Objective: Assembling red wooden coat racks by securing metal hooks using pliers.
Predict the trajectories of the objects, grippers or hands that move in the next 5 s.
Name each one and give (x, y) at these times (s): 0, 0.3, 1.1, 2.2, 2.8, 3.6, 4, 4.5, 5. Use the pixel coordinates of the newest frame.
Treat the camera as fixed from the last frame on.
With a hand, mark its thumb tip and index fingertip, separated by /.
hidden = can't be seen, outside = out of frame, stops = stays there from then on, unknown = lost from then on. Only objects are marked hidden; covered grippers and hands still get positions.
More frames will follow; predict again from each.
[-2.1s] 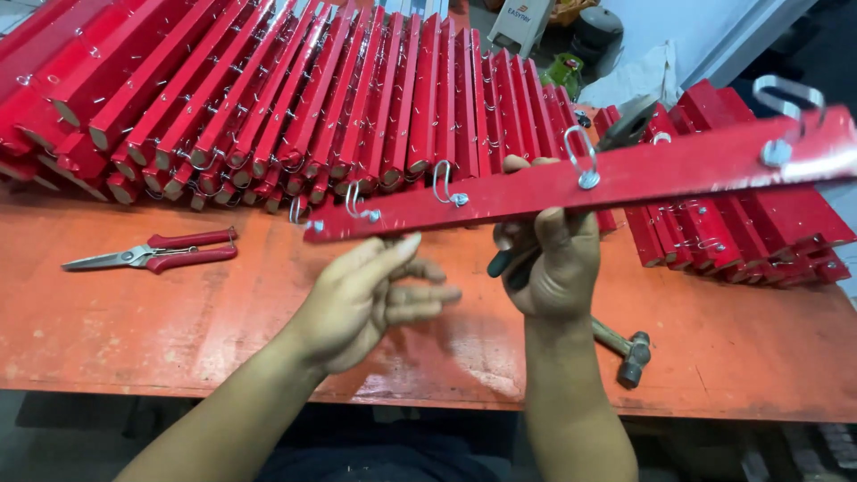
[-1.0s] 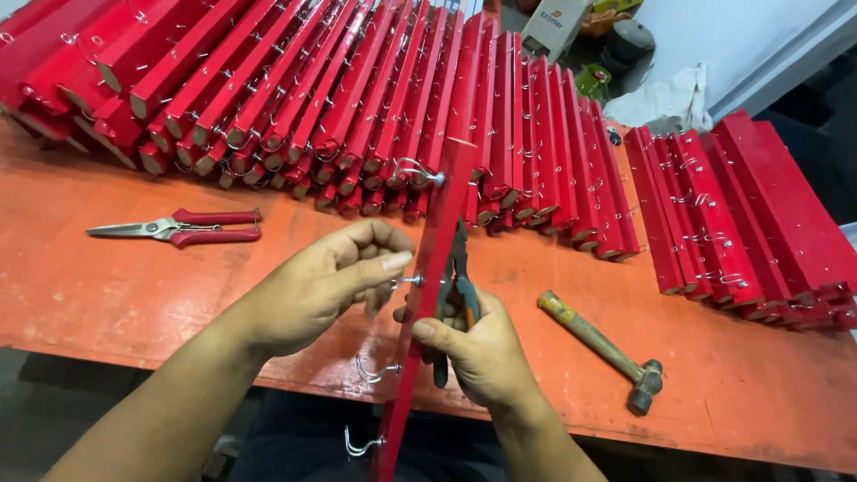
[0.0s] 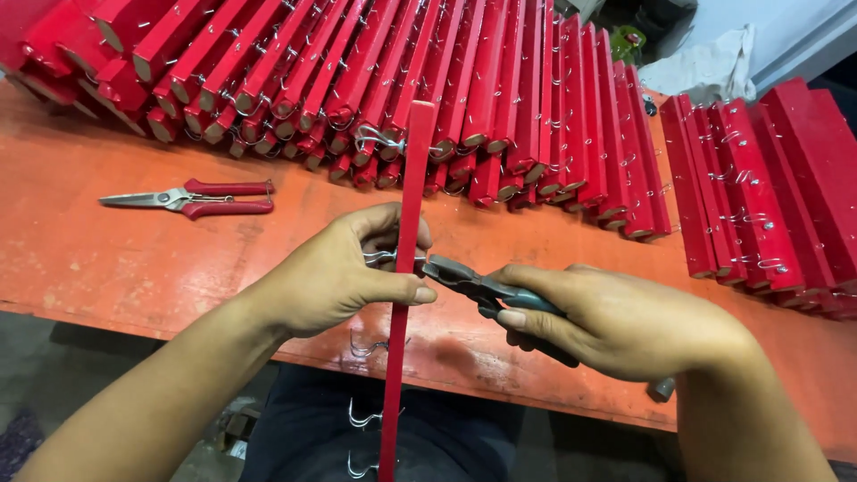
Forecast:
red wooden coat rack with metal hooks: (400, 297) (401, 300) (395, 300) (429, 299) (433, 305) (416, 301) (408, 305) (410, 306) (393, 307)
pliers with teal handles: (493, 295) (486, 287) (438, 317) (453, 317) (456, 326) (441, 330) (544, 260) (535, 231) (453, 264)
left hand: (431, 296)/(424, 250) (432, 301)/(429, 250) (425, 277)/(422, 230) (449, 149)/(425, 169) (450, 158)/(442, 139) (479, 209)/(481, 147) (462, 229)/(462, 165) (467, 229)/(466, 169) (434, 217)/(438, 160)
right hand: (508, 314)/(506, 328) (499, 308)/(505, 325) (437, 327)/(413, 340) (414, 357)/(419, 330) (414, 369)/(419, 335) (403, 382)/(404, 345) (560, 293)/(538, 292) (539, 250)/(556, 282) (466, 252)/(458, 293)

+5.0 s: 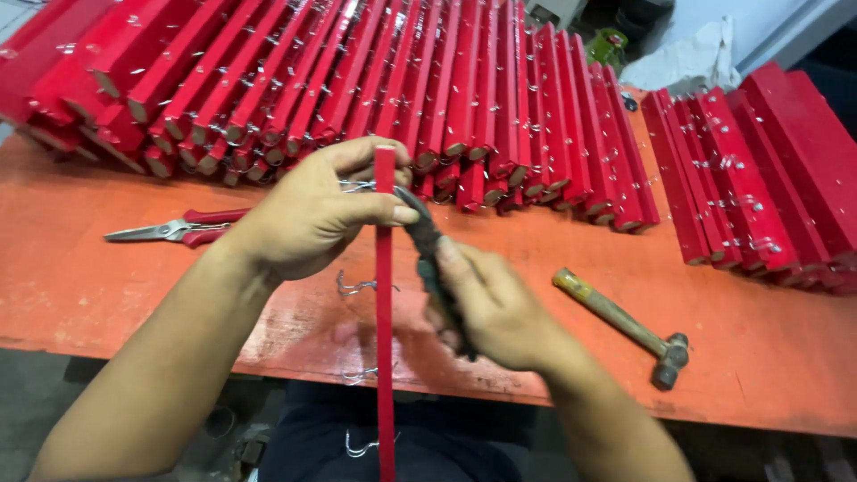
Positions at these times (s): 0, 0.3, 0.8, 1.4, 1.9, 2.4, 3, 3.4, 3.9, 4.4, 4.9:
red wooden coat rack with metal hooks: (384, 311) (384, 309) (411, 277) (650, 147) (647, 109) (600, 118) (599, 126) stops
pliers with teal handles: (433, 261) (435, 269) (444, 334) (740, 156) (689, 84) (623, 88) (654, 110) outside outside outside outside
left hand: (410, 218)/(410, 165) (414, 210)/(421, 164) (459, 135)/(468, 95) (619, 50)/(611, 2) (609, 186)/(604, 145) (606, 184)/(599, 154) stops
right hand: (442, 248)/(440, 289) (431, 274)/(409, 285) (429, 384)/(431, 364) (670, 183)/(685, 182) (648, 122)/(671, 115) (603, 121)/(623, 112) (647, 129)/(658, 123) (836, 186)/(854, 186) outside outside outside

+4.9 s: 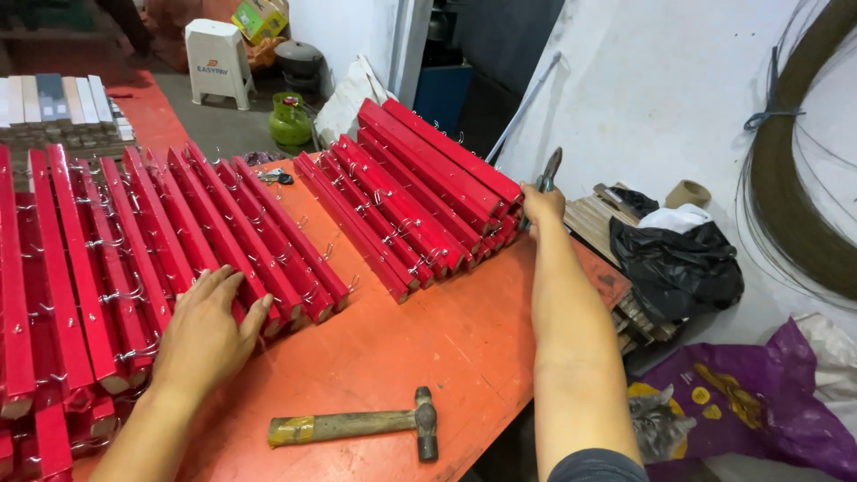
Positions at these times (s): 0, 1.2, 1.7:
pliers with teal handles: (546, 181) (513, 172) (507, 166)
left hand: (266, 300)/(240, 273) (413, 306)/(406, 265) (409, 297)/(404, 261)
right hand: (525, 184)/(525, 190) (503, 182)/(514, 183) (493, 189)/(511, 174)

